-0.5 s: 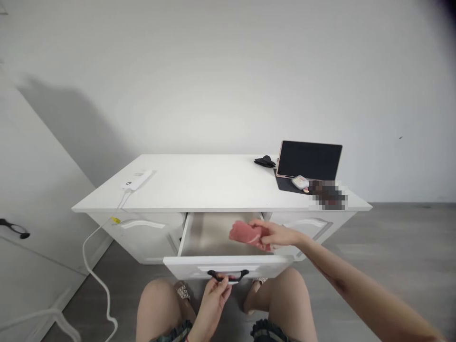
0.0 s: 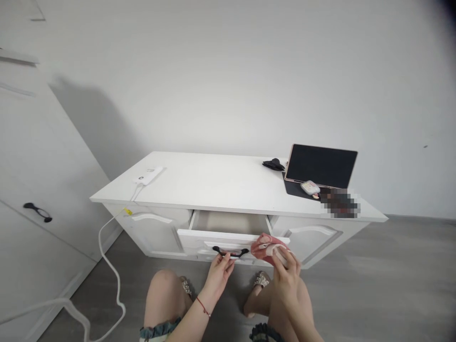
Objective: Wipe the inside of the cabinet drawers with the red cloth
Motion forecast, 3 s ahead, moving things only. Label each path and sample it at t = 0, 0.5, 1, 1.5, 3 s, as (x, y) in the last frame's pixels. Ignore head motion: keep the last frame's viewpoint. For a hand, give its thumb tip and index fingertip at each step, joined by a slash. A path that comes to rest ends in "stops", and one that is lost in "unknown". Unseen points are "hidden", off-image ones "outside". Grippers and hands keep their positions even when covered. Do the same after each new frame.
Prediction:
red patterned cloth: (267, 248) (197, 242) (202, 256) (256, 258) (274, 251)
left hand: (230, 254)/(228, 256) (224, 266)/(223, 257) (204, 287)/(199, 282) (226, 250)/(224, 250) (225, 252)/(223, 253)
right hand: (277, 264)/(268, 251) (202, 255)/(194, 245) (202, 268)/(197, 261) (257, 267)/(250, 260) (277, 258)/(268, 253)

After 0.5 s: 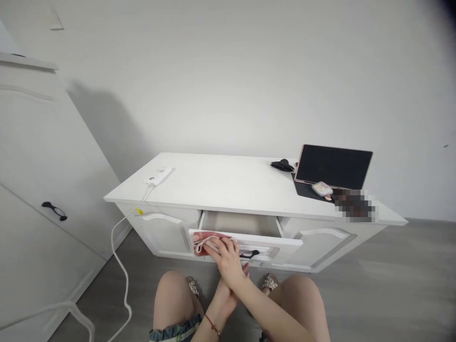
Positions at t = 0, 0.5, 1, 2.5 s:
red patterned cloth: (208, 242) (211, 257) (266, 259) (285, 253)
left hand: (235, 266)/(233, 257) (214, 287)/(209, 282) (236, 250)/(234, 251) (236, 252)/(233, 254)
right hand: (213, 255)/(205, 245) (211, 268)/(207, 261) (267, 268)/(260, 261) (290, 259)/(280, 254)

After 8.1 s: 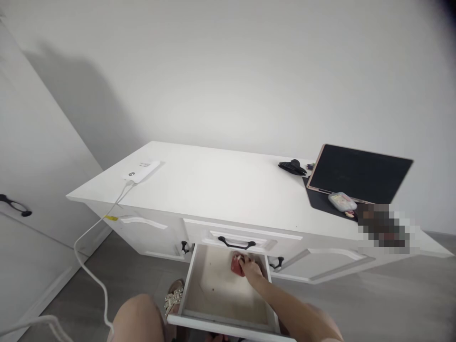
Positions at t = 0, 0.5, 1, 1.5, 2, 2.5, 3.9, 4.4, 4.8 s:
red patterned cloth: hidden (245, 293) (265, 339) (249, 337) (181, 328) (245, 340) outside outside outside
white drawer with black handle: hidden (229, 332) (227, 334) (229, 332) (230, 331) (230, 330) (231, 332) (229, 327) (230, 276)

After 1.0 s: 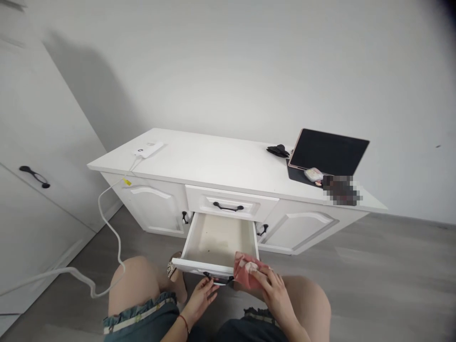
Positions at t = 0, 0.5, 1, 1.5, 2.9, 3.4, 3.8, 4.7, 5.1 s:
red patterned cloth: (247, 271) (236, 276) (183, 268) (233, 277) (214, 281) (260, 290) (253, 283) (238, 270) (233, 288)
white drawer with black handle: (219, 275) (221, 275) (221, 274) (221, 273) (222, 274) (221, 270) (223, 238) (224, 224) (224, 224)
right hand: (264, 283)/(252, 270) (243, 289)/(230, 283) (183, 281)/(181, 275) (235, 287)/(229, 279) (216, 276)/(217, 276) (263, 288)/(259, 280) unknown

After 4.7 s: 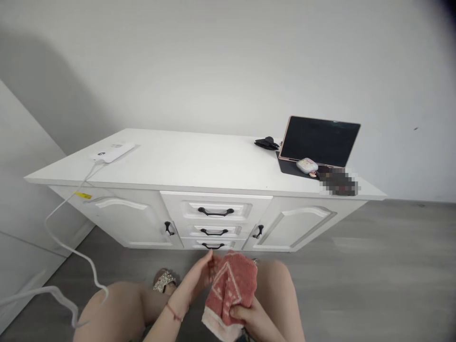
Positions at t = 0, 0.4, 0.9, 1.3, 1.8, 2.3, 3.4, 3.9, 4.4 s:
red patterned cloth: (230, 293) (220, 334) outside (209, 283) (210, 268) (208, 316) (244, 300) (258, 275) (216, 214)
white drawer with black handle: (215, 208) (215, 208) (215, 208) (215, 208) (215, 208) (215, 208) (214, 209) (215, 220) (214, 257)
left hand: (211, 250)/(219, 258) (203, 330)/(206, 296) outside/(192, 316) (201, 275)/(201, 260) (205, 271)/(201, 253) (196, 298)/(194, 269) (210, 211)/(208, 213) (211, 222)/(207, 225) (207, 263)/(203, 267)
right hand: (225, 318)/(225, 301) outside/(222, 303) (252, 302)/(244, 283) (245, 248)/(242, 245) (228, 270)/(223, 248) (219, 305)/(216, 274) (252, 291)/(238, 297) (260, 291)/(259, 290) (224, 221)/(217, 214)

